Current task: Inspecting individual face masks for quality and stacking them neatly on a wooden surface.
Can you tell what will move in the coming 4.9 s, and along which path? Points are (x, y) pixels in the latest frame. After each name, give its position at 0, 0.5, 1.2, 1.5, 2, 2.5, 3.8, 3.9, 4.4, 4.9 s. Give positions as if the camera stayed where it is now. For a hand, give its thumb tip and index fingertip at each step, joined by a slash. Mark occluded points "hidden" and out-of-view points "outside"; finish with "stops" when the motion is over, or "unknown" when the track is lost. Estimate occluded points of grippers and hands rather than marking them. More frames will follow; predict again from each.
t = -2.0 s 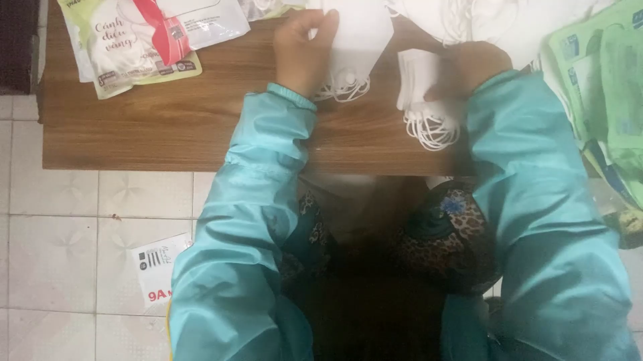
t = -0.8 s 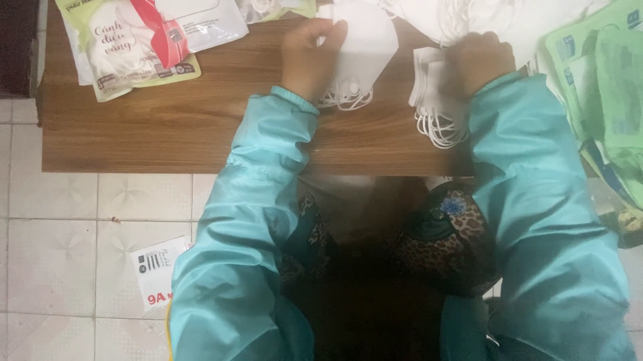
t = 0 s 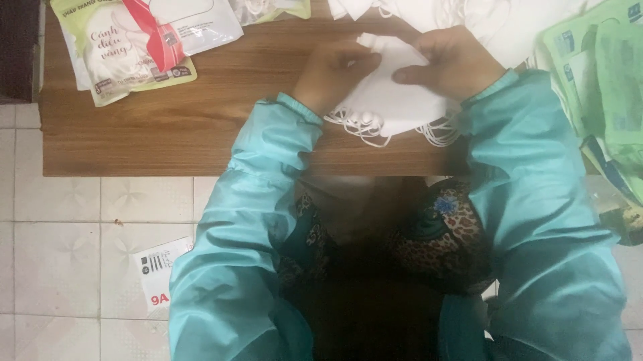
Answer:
stack of white face masks: (374, 85) (377, 88) (368, 60) (370, 61) (371, 61) (376, 85) (370, 63) stops
white face mask: (397, 88) (398, 90) (374, 57) (376, 58) hidden hidden hidden hidden hidden hidden
white face mask: hidden hidden hidden hidden (441, 99) (400, 88) (376, 59) (377, 59) (378, 58) hidden
left hand: (378, 57)/(384, 63) (384, 65)/(381, 73) (352, 36)/(354, 47) (357, 42)/(358, 52) (361, 44)/(362, 50) (377, 59)/(378, 66) (355, 42)/(357, 51) stops
right hand: (397, 75)/(420, 77) (390, 72)/(393, 68) (430, 81)/(437, 63) (432, 69)/(446, 66) (434, 77)/(433, 68) (400, 54)/(407, 48) (438, 74)/(441, 71) (434, 69)/(446, 69) (447, 64)/(450, 65) (437, 54)/(448, 53)

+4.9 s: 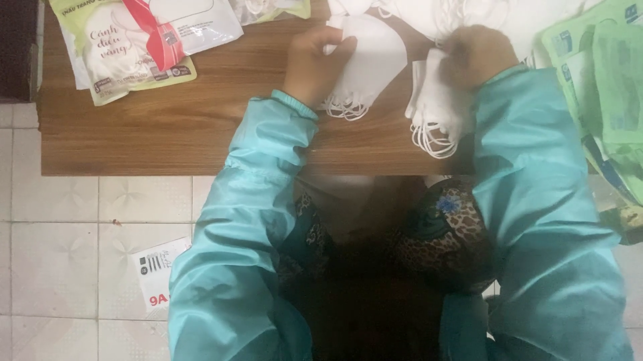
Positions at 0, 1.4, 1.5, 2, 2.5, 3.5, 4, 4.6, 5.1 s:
stack of white face masks: (367, 60) (370, 84) (370, 76) (369, 61) (371, 61) (372, 86) (374, 89) (372, 77) (374, 62)
white face mask: (442, 88) (392, 87) (386, 78) (375, 59) (376, 59) hidden hidden hidden hidden
white face mask: hidden hidden hidden hidden hidden (398, 91) (397, 93) (388, 76) (382, 60)
left hand: (352, 39)/(354, 51) (375, 58)/(374, 68) (368, 52)/(370, 60) (351, 39)/(351, 44) (353, 41)/(354, 47) (375, 61)/(371, 69) (378, 48)/(355, 81) (368, 51)/(369, 59) (353, 41)/(357, 47)
right hand: (435, 54)/(446, 53) (388, 52)/(393, 57) (397, 46)/(400, 45) (430, 86)/(440, 63) (435, 64)/(446, 74) (400, 53)/(401, 48) (398, 51)/(400, 50) (404, 40)/(409, 43) (434, 85)/(440, 68)

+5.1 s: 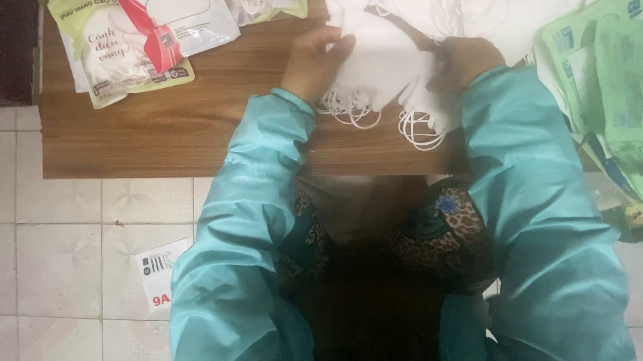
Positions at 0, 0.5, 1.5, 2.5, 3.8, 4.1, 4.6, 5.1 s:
stack of white face masks: (372, 60) (365, 57) (365, 39) (362, 56) (367, 80) (376, 64) (367, 55) (366, 51)
small stack of white face masks: (428, 96) (428, 94) (427, 91) (424, 84) hidden (439, 88) (419, 88) (423, 109)
white face mask: hidden hidden hidden hidden (396, 80) (384, 61) (371, 51) hidden
left hand: (351, 39)/(355, 45) (341, 34)/(341, 44) (330, 17)/outside (334, 32)/(349, 24) (383, 50)/(383, 50) (362, 37)/(364, 43) (347, 24)/(348, 35) (346, 24)/(348, 39)
right hand: (434, 82)/(440, 65) (432, 80)/(446, 71) (447, 74)/(448, 56) (434, 73)/(442, 60) (389, 69)/(401, 57) (425, 40)/(424, 36) (432, 105)/(420, 50) (437, 66)/(432, 63)

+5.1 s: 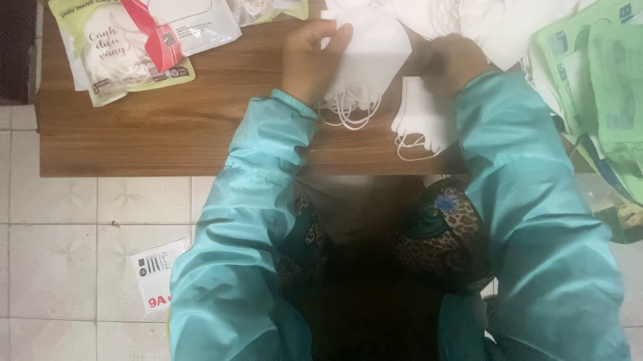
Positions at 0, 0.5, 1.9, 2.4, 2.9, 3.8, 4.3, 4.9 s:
stack of white face masks: (368, 54) (366, 55) (365, 59) (365, 56) (365, 63) (372, 87) (370, 65) (362, 59)
small stack of white face masks: (422, 110) (422, 110) (418, 96) hidden hidden hidden hidden hidden
white face mask: hidden hidden (418, 86) (423, 76) (419, 89) (394, 89) (378, 61) hidden
left hand: (348, 27)/(351, 41) (346, 24)/(352, 36) (348, 28)/(348, 42) (347, 27)/(349, 32) (356, 40)/(356, 42) (376, 54)/(382, 61) (349, 33)/(355, 41) (342, 31)/(347, 39)
right hand: (437, 70)/(432, 67) (415, 92)/(418, 62) (430, 58)/(434, 57) (447, 39)/(444, 37) (427, 50)/(427, 44) (402, 48)/(405, 44) (417, 72)/(428, 61) (419, 77)/(426, 71)

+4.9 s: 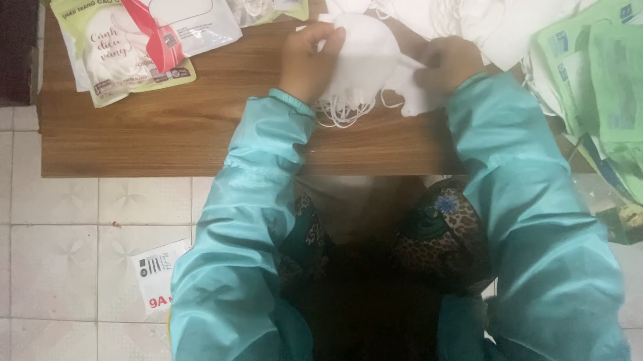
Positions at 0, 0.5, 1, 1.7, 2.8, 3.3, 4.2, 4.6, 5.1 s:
stack of white face masks: (362, 58) (359, 47) (363, 70) (368, 43) (332, 21) (338, 32) (324, 58) (349, 88) (376, 95)
thick stack of white face masks: hidden hidden hidden hidden (399, 58) (422, 22) (379, 55) (393, 44) (441, 7)
white face mask: (414, 84) (425, 52) (393, 72) (374, 42) hidden hidden hidden hidden hidden
white face mask: hidden hidden hidden hidden hidden hidden (374, 75) (392, 106) (393, 104)
left hand: (341, 30)/(347, 38) (338, 26)/(334, 48) (369, 44)/(369, 34) (343, 24)/(339, 16) (287, 6)/outside (310, 15)/outside (298, 43)/(300, 31) (354, 70)/(351, 62) (378, 68)/(378, 64)
right hand: (419, 76)/(426, 70) (426, 47)/(427, 10) (398, 61)/(398, 55) (403, 32)/(402, 40) (376, 124)/(379, 78) (412, 53)/(417, 41) (397, 60)/(396, 59) (399, 80)/(402, 72) (402, 77)/(402, 70)

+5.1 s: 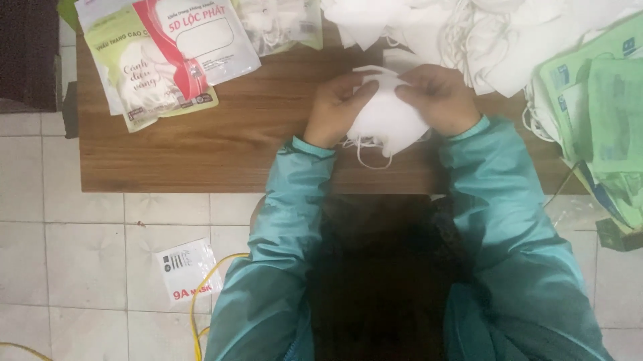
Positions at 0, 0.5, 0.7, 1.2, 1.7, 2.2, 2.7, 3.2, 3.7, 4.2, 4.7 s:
stack of white face masks: (374, 108) (347, 90) (345, 90) (335, 83) (360, 103) (351, 90) (350, 88) (345, 85) (354, 102) (357, 104) (352, 95)
white face mask: (390, 115) (352, 89) (349, 88) hidden hidden hidden hidden hidden hidden hidden hidden
white face mask: hidden hidden hidden (406, 87) (375, 109) (357, 88) (354, 87) hidden hidden hidden hidden
white face mask: hidden hidden hidden hidden hidden hidden hidden (412, 89) (375, 106) (370, 106) (358, 92)
left hand: (375, 85)/(376, 78) (323, 72)/(325, 55) (320, 72)/(312, 43) (312, 69)/(316, 57) (354, 80)/(353, 76) (326, 66)/(329, 61) (322, 64)/(322, 60) (319, 64)/(322, 60) (341, 77)/(342, 71) (349, 80)/(351, 76) (332, 69)/(335, 64)
right hand: (399, 89)/(400, 82) (396, 98)/(410, 79) (398, 100)/(413, 84) (427, 69)/(431, 67) (390, 91)/(392, 82) (409, 88)/(415, 59) (416, 91)/(426, 71) (429, 80)/(434, 74) (390, 93)/(391, 77) (381, 94)/(384, 82) (407, 86)/(419, 83)

